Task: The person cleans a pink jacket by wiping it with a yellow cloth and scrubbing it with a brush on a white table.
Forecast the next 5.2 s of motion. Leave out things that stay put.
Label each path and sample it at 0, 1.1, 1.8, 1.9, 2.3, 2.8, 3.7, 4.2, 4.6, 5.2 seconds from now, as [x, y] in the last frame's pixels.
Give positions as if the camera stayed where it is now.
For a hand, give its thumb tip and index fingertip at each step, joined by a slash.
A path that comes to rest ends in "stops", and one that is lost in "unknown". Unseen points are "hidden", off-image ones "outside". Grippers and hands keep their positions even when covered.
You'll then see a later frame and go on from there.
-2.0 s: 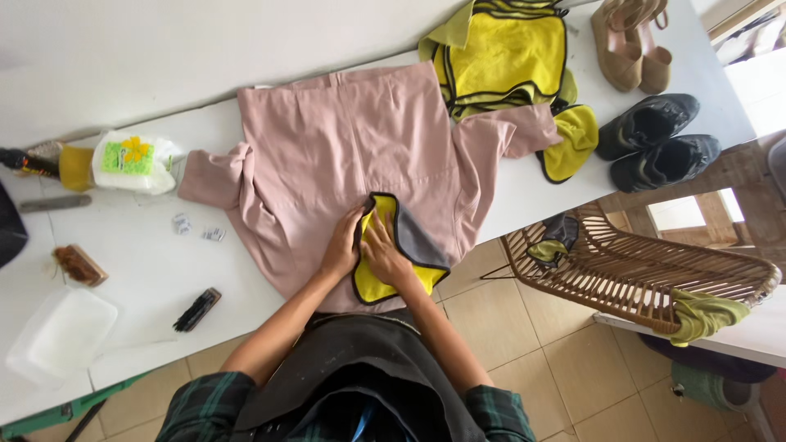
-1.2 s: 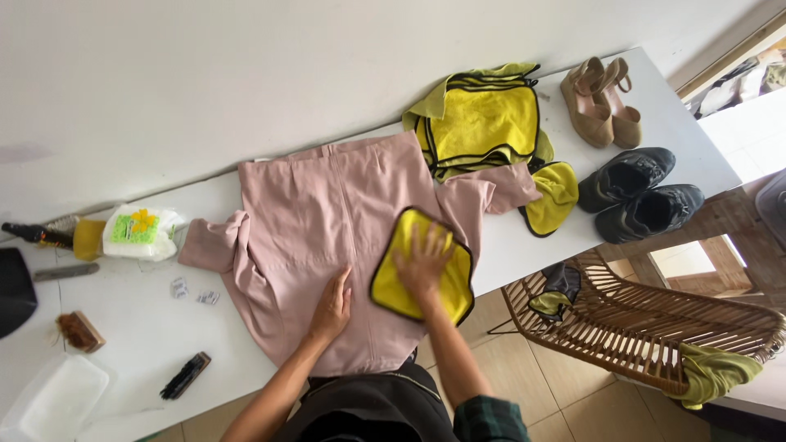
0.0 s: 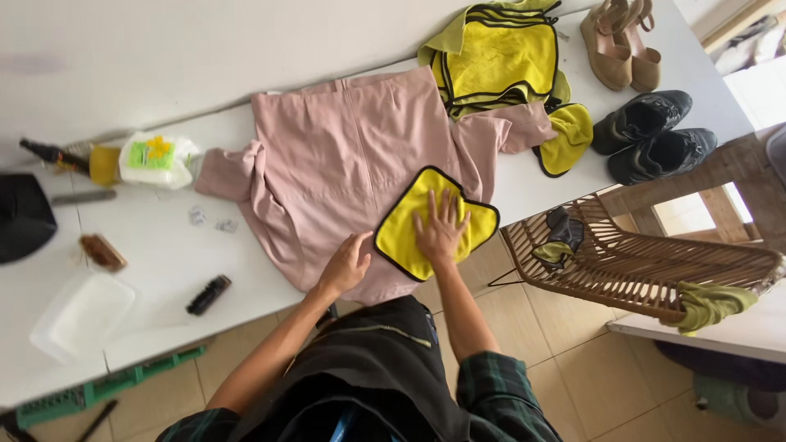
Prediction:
yellow cloth with black trim: [435, 225] [419, 284] [425, 271] [433, 275] [448, 271] [449, 237] [380, 238] [294, 289] [262, 246] [262, 246]
black-bristled brush: [209, 295] [209, 295] [209, 295] [209, 295] [209, 295] [209, 295] [209, 295] [209, 295] [205, 297] [80, 291]
pink jacket: [362, 178] [363, 183] [368, 185] [366, 187] [368, 185] [364, 181] [375, 178] [386, 139] stops
left hand: [374, 260]/[378, 230] [381, 294]/[390, 282] [383, 290]/[396, 283] [382, 289]/[394, 285] [381, 290]/[389, 285] [385, 292]/[394, 289] [386, 300]/[397, 303] [272, 298]/[248, 294] [181, 319]/[185, 314] [145, 309]/[144, 299]
right hand: [410, 214]/[428, 186] [408, 333]/[388, 312] [431, 263]/[420, 264] [446, 254]/[435, 262] [465, 243]/[455, 263] [419, 254]/[423, 217] [366, 282]/[346, 273] [265, 289]/[233, 278] [240, 309]/[203, 281] [69, 290]/[75, 283]

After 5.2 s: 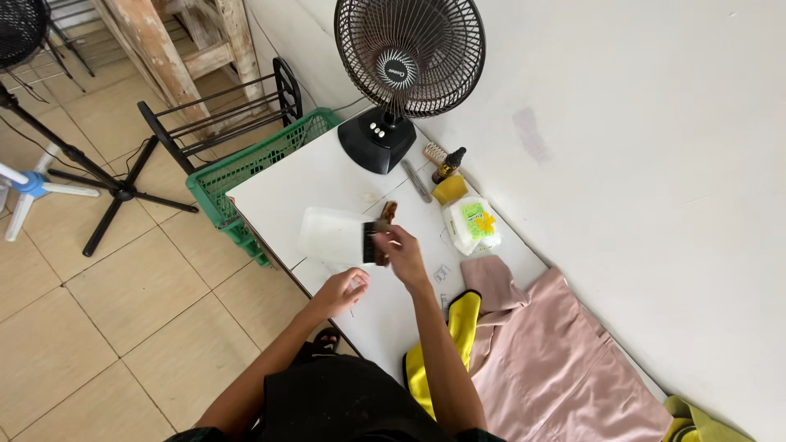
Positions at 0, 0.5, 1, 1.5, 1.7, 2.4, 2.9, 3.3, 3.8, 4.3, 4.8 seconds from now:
black-bristled brush: [375, 242] [339, 245] [341, 221] [342, 239] [347, 236] [496, 293] outside [580, 415] outside [617, 387] [641, 380]
left hand: [373, 292]/[374, 280] [372, 288]/[363, 302] [377, 288]/[366, 299] [365, 290]/[360, 301] [363, 290]/[361, 302] [414, 335]/[408, 346] outside/[598, 418] outside/[583, 398] [561, 432]/[594, 373] [561, 424]/[588, 364] [560, 418]/[590, 360]
right hand: [374, 236]/[376, 231] [329, 261]/[334, 242] [334, 238]/[344, 223] [334, 251]/[345, 237] [340, 249]/[351, 234] [505, 296]/[506, 295] [593, 431]/outside [564, 407]/[584, 402] outside [605, 374]/[617, 377] [626, 367]/[642, 373]

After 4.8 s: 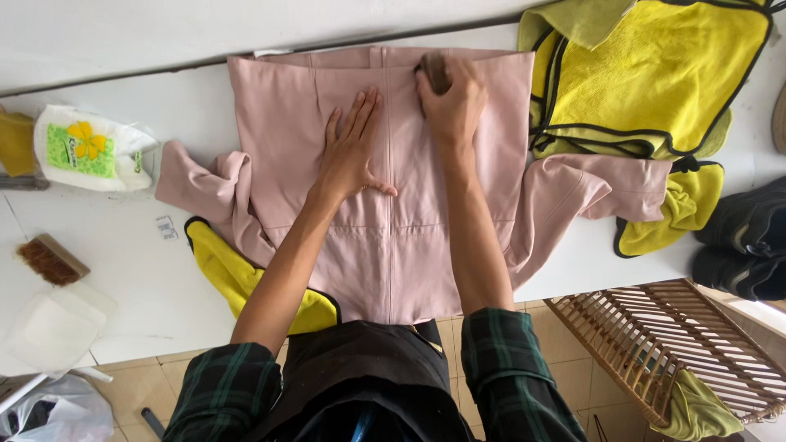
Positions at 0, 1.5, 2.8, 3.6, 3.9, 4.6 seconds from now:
black-bristled brush: [435, 75] [510, 120] [490, 97] [458, 134] [434, 127] [417, 96]
left hand: [395, 209]/[380, 105] [473, 178]/[476, 96] [452, 126]/[451, 84] [428, 118]/[426, 79] [404, 132]/[395, 89] [396, 129]/[376, 84]
right hand: [411, 74]/[435, 58] [497, 119]/[525, 94] [492, 87]/[509, 92] [437, 144]/[457, 121] [408, 135]/[429, 111] [395, 95]/[415, 89]

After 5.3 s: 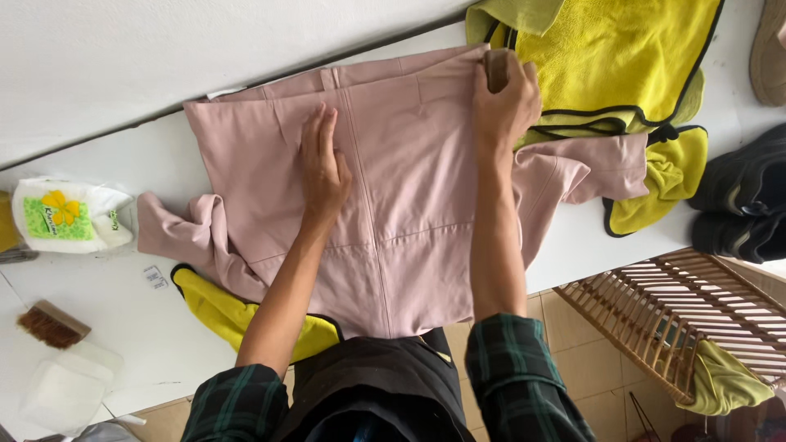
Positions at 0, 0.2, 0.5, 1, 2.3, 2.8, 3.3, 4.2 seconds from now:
black-bristled brush: [496, 71] [433, 90] [443, 86] [417, 72] [448, 207] [453, 203] [503, 78] [381, 104]
left hand: [327, 153]/[335, 110] [330, 157]/[337, 161] [330, 157]/[337, 159] [329, 146]/[335, 128] stops
right hand: [477, 63]/[499, 56] [422, 90]/[422, 84] [432, 87]/[430, 79] [387, 66]/[408, 65] [450, 199]/[464, 190] [430, 205]/[442, 197] [487, 69]/[507, 55] [357, 95]/[372, 101]

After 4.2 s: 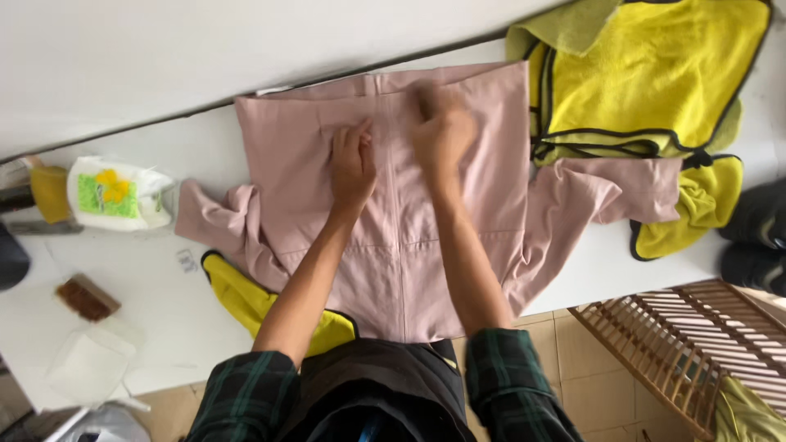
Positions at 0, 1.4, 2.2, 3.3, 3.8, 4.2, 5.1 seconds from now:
black-bristled brush: [424, 103] [530, 200] [544, 106] [506, 153] [533, 190] [538, 171] [221, 328]
left hand: [366, 139]/[375, 120] [368, 136]/[381, 117] [360, 140]/[372, 115] [370, 137]/[380, 127] [484, 203]/[489, 164] [484, 209]/[488, 168] [315, 385]/[302, 331]
right hand: [401, 93]/[416, 100] [524, 196]/[536, 196] [532, 95]/[561, 86] [497, 149]/[522, 139] [525, 191]/[548, 187] [530, 171]/[548, 175] [208, 364]/[205, 338]

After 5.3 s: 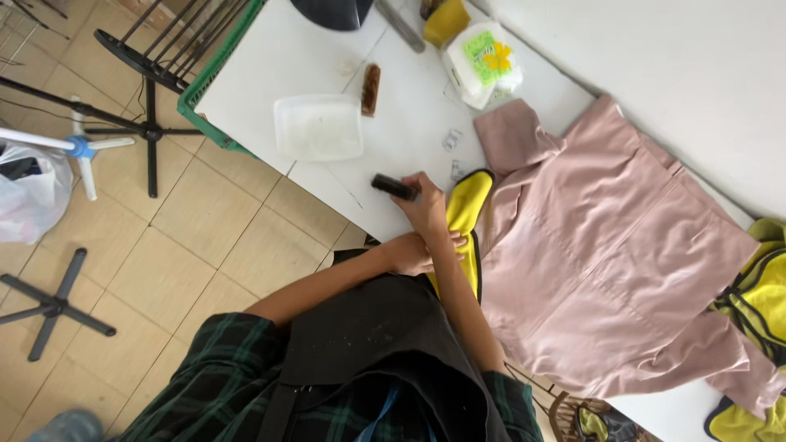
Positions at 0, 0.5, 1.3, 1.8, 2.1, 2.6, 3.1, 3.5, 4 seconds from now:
yellow cloth with black trim: [462, 236] [487, 248] [630, 280] [660, 238] [649, 256] [650, 254] [664, 230] [669, 230] [629, 274]
left hand: [451, 287]/[445, 267] [516, 265]/[508, 255] [650, 235]/[685, 217] [634, 224]/[648, 209] [650, 216]/[675, 200] [647, 211]/[670, 192] [656, 210]/[670, 187] [663, 210]/[676, 189] [662, 215]/[672, 192]
right hand: [384, 198]/[402, 184] [485, 269]/[530, 259] [600, 260]/[626, 250] [624, 236]/[646, 213] [627, 239]/[636, 225] [613, 255]/[628, 223] [634, 221]/[652, 199] [651, 211]/[668, 186] [597, 262]/[604, 244]

